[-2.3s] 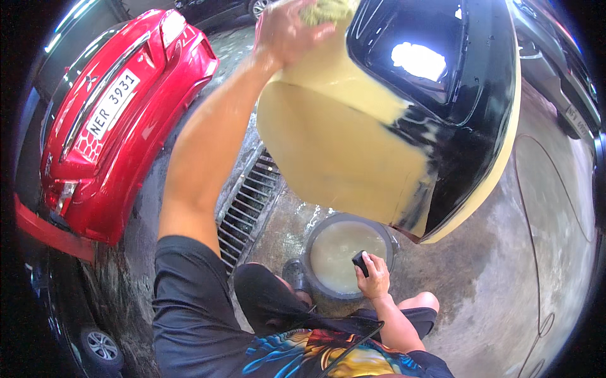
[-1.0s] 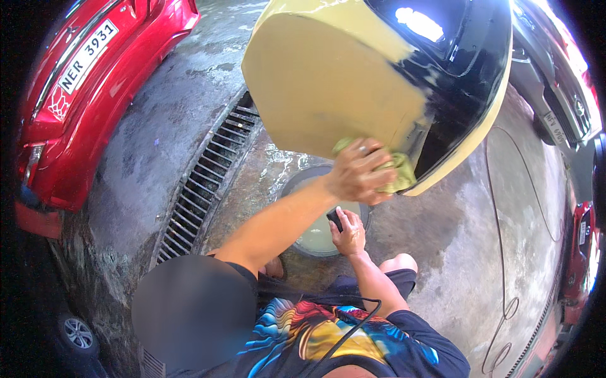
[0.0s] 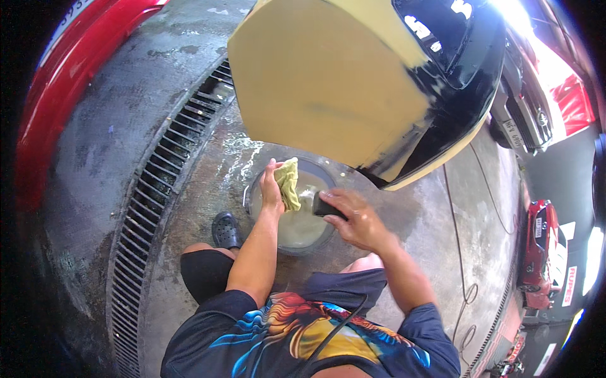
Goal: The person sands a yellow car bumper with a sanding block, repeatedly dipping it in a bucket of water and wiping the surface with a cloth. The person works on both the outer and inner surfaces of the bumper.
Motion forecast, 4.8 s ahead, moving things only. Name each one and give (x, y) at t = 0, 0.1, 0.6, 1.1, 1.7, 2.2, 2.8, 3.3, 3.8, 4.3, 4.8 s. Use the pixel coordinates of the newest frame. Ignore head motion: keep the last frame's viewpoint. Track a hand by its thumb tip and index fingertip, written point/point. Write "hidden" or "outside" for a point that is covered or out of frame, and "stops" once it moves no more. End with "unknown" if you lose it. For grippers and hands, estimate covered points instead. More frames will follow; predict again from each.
yellow-green cloth: (288, 181) (306, 186) (355, 184) (360, 182) (353, 180) (362, 168) stops
black sanding block: (327, 205) (344, 190) (418, 115) (409, 118) (408, 109) (392, 98) (392, 100) (363, 71) (339, 31) (321, 11) (322, 11)
left hand: (275, 160)/(285, 161) (292, 162)/(302, 158) (342, 150)/(364, 158) (343, 143)/(365, 153) (341, 143)/(351, 140) (357, 146)/(355, 139) (362, 151)/(356, 141) (360, 151)/(358, 143) (359, 153)/(358, 146) (362, 155)/(354, 146) (360, 155)/(351, 146)
right hand: (327, 219)/(322, 194) (355, 206)/(343, 178) (417, 136)/(388, 119) (408, 132)/(380, 113) (413, 124)/(382, 104) (401, 119)/(369, 104) (399, 121)/(366, 109) (375, 99)/(342, 84) (357, 59)/(318, 44) (345, 34)/(310, 23) (353, 40)/(316, 22)

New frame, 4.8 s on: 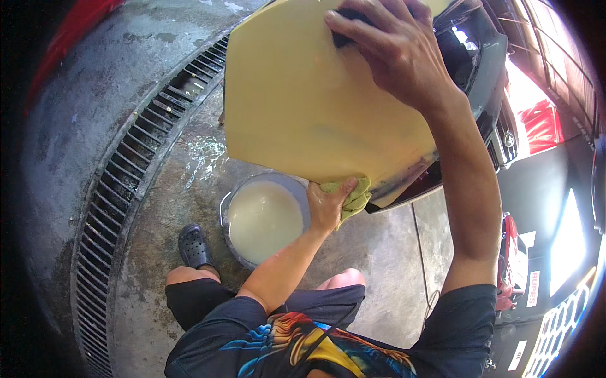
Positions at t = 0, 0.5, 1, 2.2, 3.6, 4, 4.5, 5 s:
black sanding block: (358, 25) (368, 17) (375, 26) (414, 55) (373, 0) (434, 134) (415, 126) (390, 83)
left hand: (354, 179)/(343, 168) (354, 180)/(343, 169) (355, 181)/(345, 170) (355, 181)/(344, 170) (354, 182)/(341, 170) (353, 180)/(341, 166) (344, 174)/(337, 165) (342, 172)/(339, 167)
right hand: (380, 63)/(350, 35) (382, 53)/(354, 27) (391, 54)/(363, 31) (413, 67)/(388, 43) (386, 27)/(356, 2) (432, 147)/(416, 129) (404, 137)/(388, 119) (390, 105)/(363, 82)

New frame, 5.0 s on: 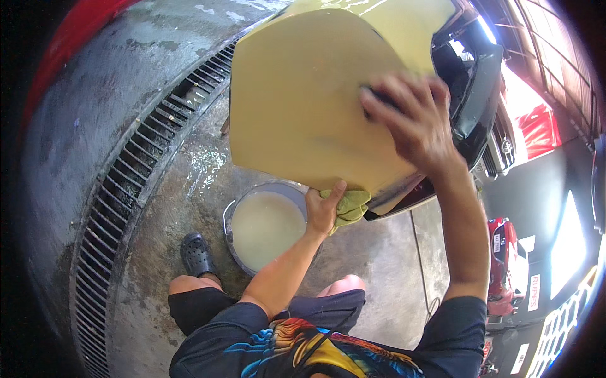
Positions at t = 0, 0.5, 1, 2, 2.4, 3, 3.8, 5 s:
black sanding block: (388, 97) (347, 64) (325, 62) (326, 111) (368, 165) (330, 136) (356, 141) (350, 156)
left hand: (342, 182)/(339, 177) (346, 181)/(343, 178) (349, 181)/(346, 178) (349, 180)/(345, 177) (352, 182)/(345, 175) (355, 185)/(345, 177) (360, 192)/(350, 180) (362, 193)/(345, 174)
right hand: (389, 119)/(363, 98) (355, 92)/(327, 74) (340, 93)/(306, 73) (331, 143)/(306, 123) (358, 185)/(337, 165) (325, 161)/(303, 142) (352, 165)/(329, 146) (337, 177)/(314, 156)

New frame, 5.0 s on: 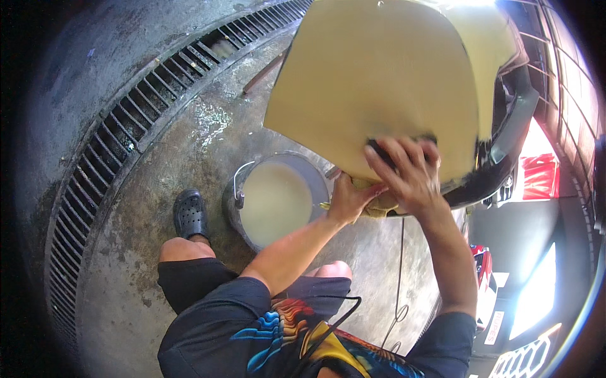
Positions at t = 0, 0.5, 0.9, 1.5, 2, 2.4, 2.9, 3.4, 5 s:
black sanding block: (398, 150) (396, 155) (417, 166) (429, 148) (419, 155) (406, 142) (403, 138) (424, 115) (465, 78)
left hand: (387, 187)/(372, 165) (386, 186)/(373, 167) (385, 185)/(376, 171) (386, 185)/(378, 174) (386, 183)/(376, 169) (383, 184)/(373, 171) (380, 184)/(370, 168) (379, 185)/(371, 173) (378, 190)/(371, 180)
right hand: (377, 167)/(363, 139) (378, 170)/(365, 144) (396, 174)/(389, 152) (413, 155)/(402, 133) (403, 165)/(392, 144) (390, 163)/(379, 134) (387, 158)/(378, 130) (414, 133)/(401, 107) (460, 91)/(452, 59)

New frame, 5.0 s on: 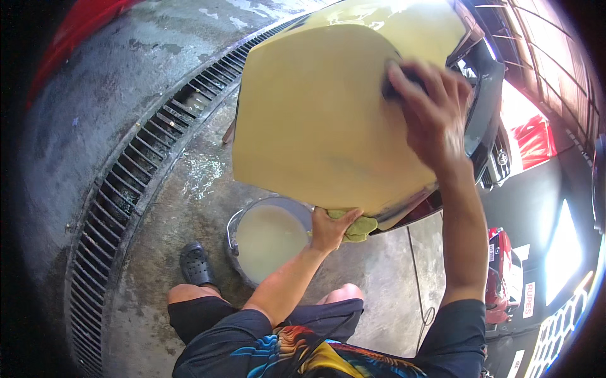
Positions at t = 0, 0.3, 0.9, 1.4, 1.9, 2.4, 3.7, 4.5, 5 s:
yellow-green cloth: (359, 227) (359, 222) (266, 223) (264, 235) (278, 237) (509, 216) (460, 155) (250, 159) (273, 233)
black sanding block: (407, 81) (404, 147) (278, 244) (279, 243) (291, 242) (291, 239) (295, 244) (292, 243) (290, 241)
left hand: (361, 209)/(352, 200) (360, 206)/(351, 194) (269, 219)/(251, 208) (259, 238)/(252, 229) (278, 230)/(270, 216) (442, 190)/(438, 162) (397, 133)/(400, 115) (247, 152)/(234, 145) (273, 240)/(261, 228)
right hand: (408, 95)/(387, 68) (395, 163)/(389, 141) (279, 253)/(277, 240) (278, 252)/(279, 239) (288, 247)/(295, 232) stops

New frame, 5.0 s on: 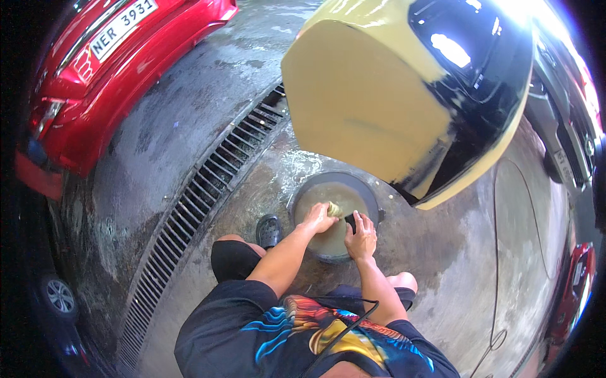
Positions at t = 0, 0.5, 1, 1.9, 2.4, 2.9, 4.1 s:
yellow-green cloth: (333, 210) (328, 242) stops
black sanding block: (352, 221) (350, 221) (349, 221) (351, 223) (342, 223) (359, 213) (476, 103)
left hand: (338, 219)/(330, 209) (391, 116)/(386, 83) (433, 140)/(422, 80) (426, 211)/(451, 188) (337, 187)/(334, 189) (349, 195)/(351, 205) (366, 154)/(384, 154)
right hand: (348, 227)/(356, 212) (346, 226)/(354, 212) (345, 226)/(353, 212) (345, 227)/(352, 215) (339, 226)/(344, 220) (354, 216)/(362, 200) (478, 124)/(443, 102)

